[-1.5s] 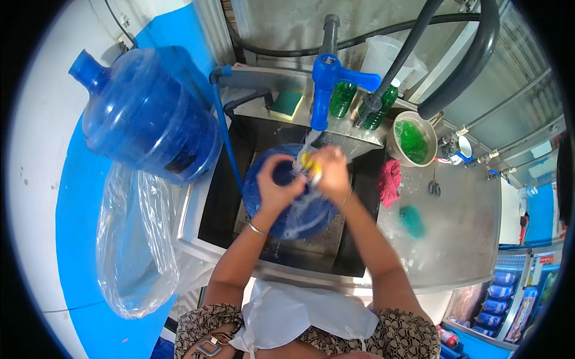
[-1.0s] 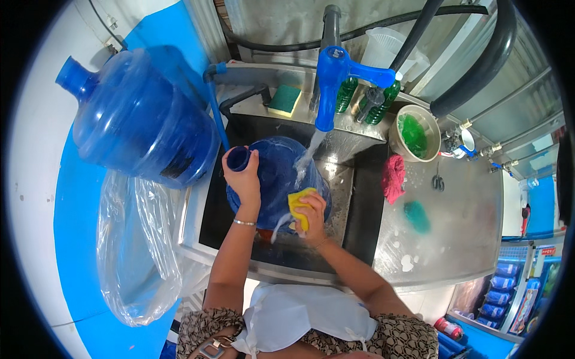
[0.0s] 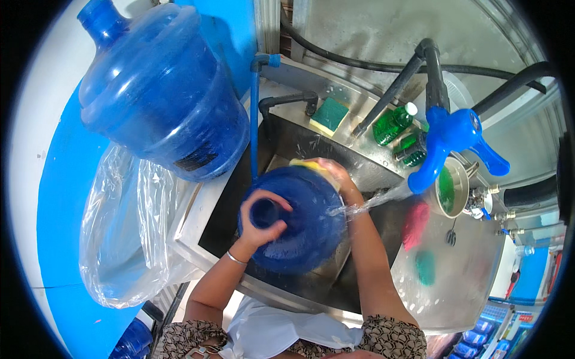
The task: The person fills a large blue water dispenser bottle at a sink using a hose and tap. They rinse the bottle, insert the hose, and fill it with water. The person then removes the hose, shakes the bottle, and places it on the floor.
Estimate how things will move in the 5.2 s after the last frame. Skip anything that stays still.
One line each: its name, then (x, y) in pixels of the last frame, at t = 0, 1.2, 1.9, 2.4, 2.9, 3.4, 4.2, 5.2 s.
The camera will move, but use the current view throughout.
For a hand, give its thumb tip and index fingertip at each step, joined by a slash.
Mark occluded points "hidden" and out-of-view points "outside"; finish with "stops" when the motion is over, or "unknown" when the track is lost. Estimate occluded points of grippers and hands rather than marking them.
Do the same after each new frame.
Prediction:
large blue water bottle with white label: (293, 219) (313, 224) (323, 214) (311, 225) (332, 226) (337, 227) (323, 222) (326, 221)
yellow sponge: (313, 169) (380, 258) (444, 233) stops
green dish soap bottle with white cap: (393, 125) (393, 125) (393, 125) (386, 124) (426, 187) (429, 218) (389, 128) (388, 124)
left hand: (285, 223)/(280, 204) (323, 215)/(318, 195) (335, 189)/(323, 161) (313, 237)/(305, 198) (366, 233)/(365, 202) (379, 237)/(378, 205) (355, 228)/(348, 194) (328, 148)/(334, 126)
right hand: (325, 168)/(311, 169) (379, 243)/(378, 241) (332, 168)/(320, 157) (381, 129)/(398, 126) (420, 184)/(430, 168) (435, 221)/(435, 202) (384, 129)/(399, 129) (353, 219)/(363, 191)

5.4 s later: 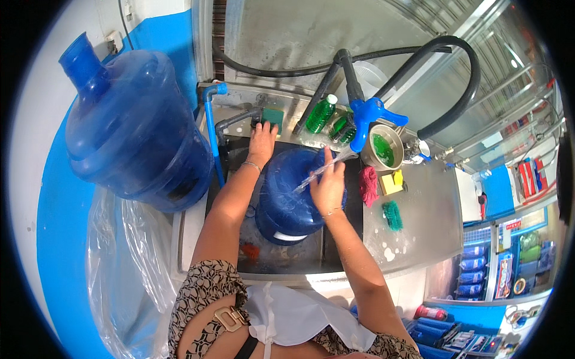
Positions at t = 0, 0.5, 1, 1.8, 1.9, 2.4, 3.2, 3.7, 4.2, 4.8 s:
large blue water bottle with white label: (298, 195) (285, 195) (290, 206) (321, 201) (321, 201) (321, 201) (308, 208) (308, 218) (303, 214) (291, 209)
long blue pipe brush with orange head: (217, 162) (217, 162) (217, 162) (300, 178) (345, 232) (403, 242) (414, 233) (435, 199) (346, 178) (324, 185)
left hand: (270, 137)/(275, 126) (268, 144)/(267, 136) (277, 168)/(276, 161) (269, 212)/(263, 215) (298, 231)/(294, 227) (351, 219)/(361, 210) (345, 193)/(334, 169) (357, 215)/(354, 194) (336, 201)/(329, 175) (320, 198)/(314, 172)
right hand: (312, 174)/(329, 148) (296, 170)/(297, 166) (297, 166)/(310, 158) (320, 250)/(313, 240) (308, 263)/(303, 252) (385, 197)/(395, 190) (383, 220)/(382, 210) (355, 210)/(351, 201) (328, 172)/(330, 153) (325, 151)/(325, 161)

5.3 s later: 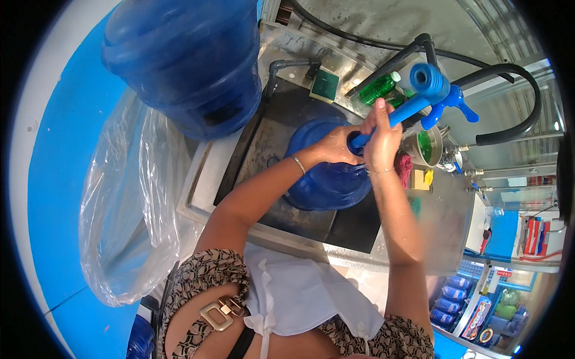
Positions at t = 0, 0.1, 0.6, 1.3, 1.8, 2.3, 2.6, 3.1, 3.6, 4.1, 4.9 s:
large blue water bottle with white label: (327, 165) (329, 164) (329, 168) (317, 166) (317, 175) (318, 179) (320, 176) (324, 176) (327, 177) (323, 179) (316, 172)
long blue pipe brush with orange head: (382, 126) (380, 126) (379, 130) (386, 143) (380, 152) (392, 159) (398, 157) (402, 161) (396, 160) (393, 160) (382, 148)
left hand: (362, 161)/(362, 138) (362, 166)/(363, 141) (358, 179)/(372, 155) (384, 179)/(368, 153) (370, 189)/(376, 165) (383, 192)/(387, 161) (384, 185)/(388, 161) (388, 182)/(383, 150) (376, 193)/(380, 176) (377, 195)/(384, 161) (372, 177)/(363, 142)
right hand: (382, 94)/(374, 112) (374, 98)/(370, 124) (367, 109)/(369, 134) (394, 119)/(389, 142) (390, 141)/(387, 153) (397, 134)/(395, 157) (414, 135)/(406, 155) (418, 136)/(410, 158) (414, 148)/(404, 164) (391, 142)/(388, 162) (388, 121)/(386, 145)

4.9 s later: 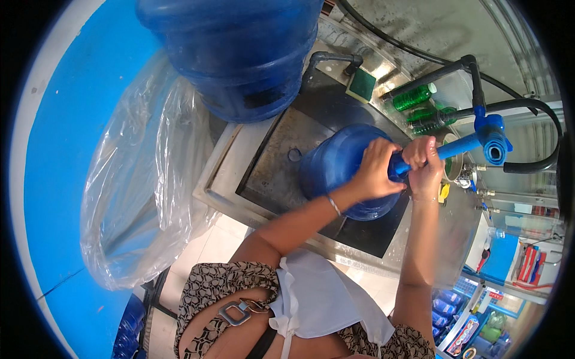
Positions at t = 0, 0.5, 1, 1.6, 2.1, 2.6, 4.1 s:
long blue pipe brush with orange head: (420, 159) (419, 159) (467, 178) (457, 165) (453, 171) (453, 173) (466, 188)
left hand: (400, 184)/(398, 148) (389, 196)/(404, 173) (407, 176)/(408, 161) (415, 190)/(409, 149) (408, 198)/(415, 176) (400, 195)/(408, 179) (408, 184)/(412, 168)
right hand: (431, 134)/(424, 157) (431, 152)/(422, 166) (540, 176)/(519, 186) (446, 154)/(431, 171) (440, 163)/(427, 179) (443, 161)/(431, 177) (453, 163)/(436, 177)

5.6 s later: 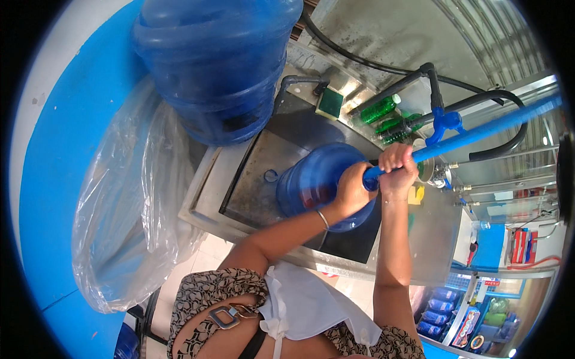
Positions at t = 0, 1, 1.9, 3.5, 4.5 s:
large blue water bottle with white label: (327, 187) (326, 179) (328, 188) (330, 184) (340, 215)
long blue pipe brush with orange head: (431, 152) (433, 170) (429, 152) (431, 151) (409, 246)
left hand: (380, 190)/(373, 164) (376, 183)/(372, 161) (368, 202)/(378, 181) (378, 191)/(370, 162) (365, 240)/(380, 228)
right hand: (410, 148)/(400, 166) (413, 151)/(400, 165) (411, 157)/(394, 174) (413, 149)/(397, 165) (440, 237)/(427, 238)

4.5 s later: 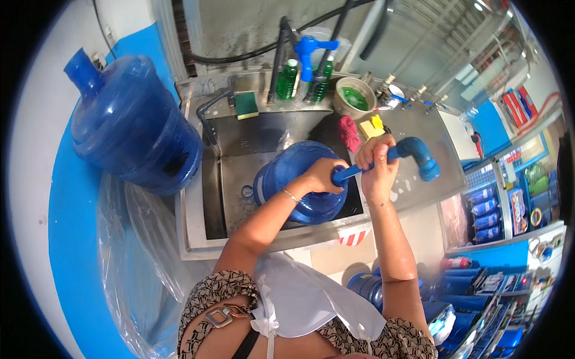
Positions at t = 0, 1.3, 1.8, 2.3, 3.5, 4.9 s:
large blue water bottle with white label: (302, 182) (369, 242) (362, 248) (366, 233) (369, 235) (368, 228)
long blue pipe brush with orange head: (361, 167) (442, 299) (428, 284) (443, 277) (433, 277) (441, 263)
left hand: (339, 189)/(345, 171) (403, 266)/(413, 263) (391, 280)/(406, 267) (398, 260)/(407, 254) (402, 261)/(412, 254) (403, 255)/(413, 249)
right hand: (383, 139)/(376, 149) (485, 301)/(470, 310) (482, 302)/(470, 308) (502, 295)/(493, 303) (484, 288)/(472, 296) (504, 285)/(495, 293)

